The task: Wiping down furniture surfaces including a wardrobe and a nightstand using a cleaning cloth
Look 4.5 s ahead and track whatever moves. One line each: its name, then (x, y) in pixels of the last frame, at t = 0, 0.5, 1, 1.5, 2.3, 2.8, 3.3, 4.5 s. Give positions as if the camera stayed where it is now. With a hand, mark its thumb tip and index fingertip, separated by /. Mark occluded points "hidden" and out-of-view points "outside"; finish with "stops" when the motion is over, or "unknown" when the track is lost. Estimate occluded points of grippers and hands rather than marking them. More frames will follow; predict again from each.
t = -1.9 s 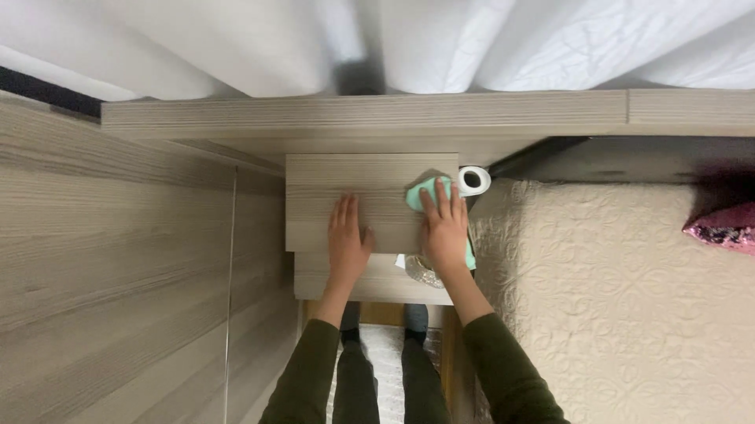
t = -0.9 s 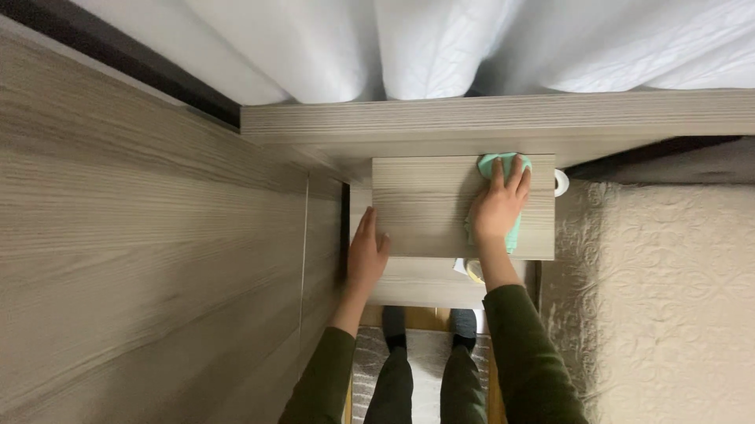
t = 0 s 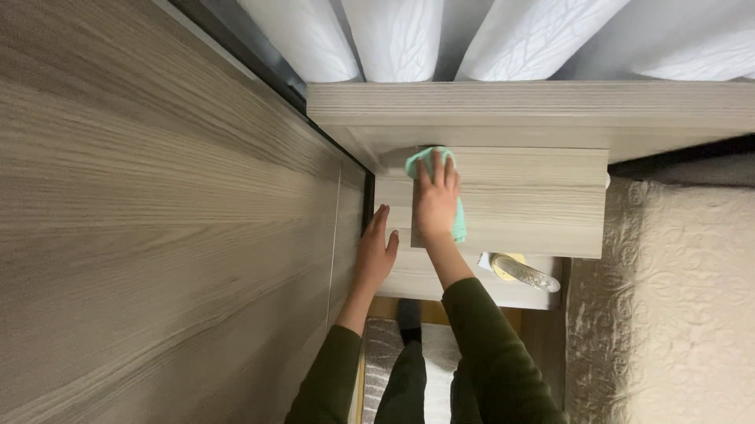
mint green cleaning cloth: (436, 188) (453, 206) (518, 198) (584, 210) (474, 218) (431, 224) (509, 225) (593, 191)
left hand: (395, 231)/(388, 205) (417, 234)/(412, 205) (429, 233)/(420, 206) (422, 236)/(422, 207) (418, 236)/(418, 206) (409, 231)/(407, 204) (469, 236)/(456, 204) (498, 221)/(488, 191)
right hand: (424, 184)/(418, 161) (438, 210)/(428, 185) (504, 201)/(499, 173) (573, 202)/(580, 177) (457, 218)/(460, 190) (406, 232)/(406, 201) (491, 233)/(493, 202) (579, 184)/(585, 159)

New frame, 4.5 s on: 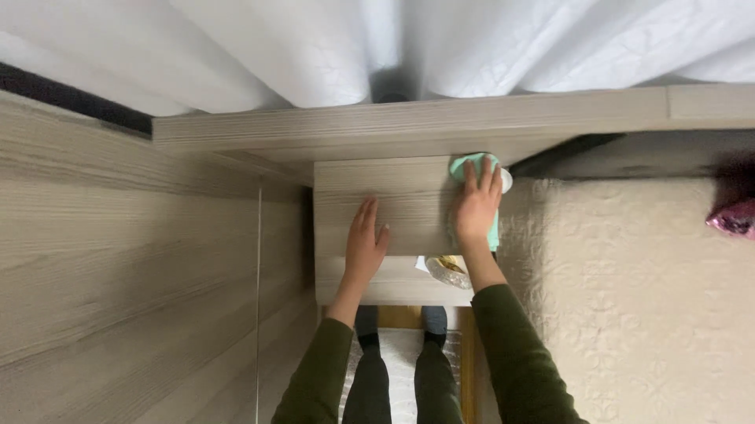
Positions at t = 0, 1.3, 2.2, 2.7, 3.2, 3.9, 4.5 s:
mint green cleaning cloth: (478, 192) (355, 197) (333, 228) (340, 242) (351, 258) (365, 277) (382, 284)
left hand: (386, 227)/(376, 199) (303, 229)/(293, 203) (298, 237)/(298, 213) (309, 247)/(311, 229) (315, 264)/(312, 244) (342, 279)/(347, 270) (358, 296)/(361, 286)
right hand: (466, 186)/(467, 163) (342, 194)/(337, 173) (314, 231)/(304, 213) (317, 250)/(312, 240) (342, 266)/(327, 259) (372, 284)/(357, 283) (386, 284)/(376, 280)

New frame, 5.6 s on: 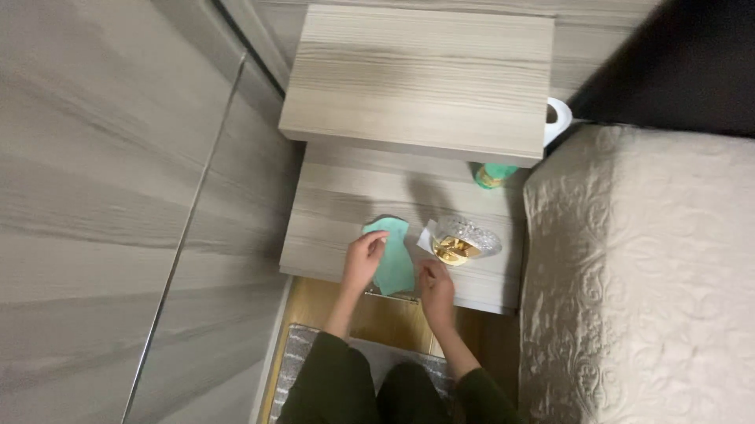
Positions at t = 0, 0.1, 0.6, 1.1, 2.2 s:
crystal ornament with gold base: (461, 241) (461, 241) (461, 241) (462, 239) (524, 270)
small white paper: (427, 238) (427, 238) (427, 238) (429, 232) (463, 251)
left hand: (382, 242)/(389, 235) (391, 246)/(397, 239) (417, 244)/(418, 240) (425, 240)/(420, 242) (446, 249)/(448, 248)
right hand: (423, 272)/(419, 265) (439, 274)/(436, 269) (473, 267)/(513, 252) (466, 254)/(493, 243) (527, 285)/(541, 281)

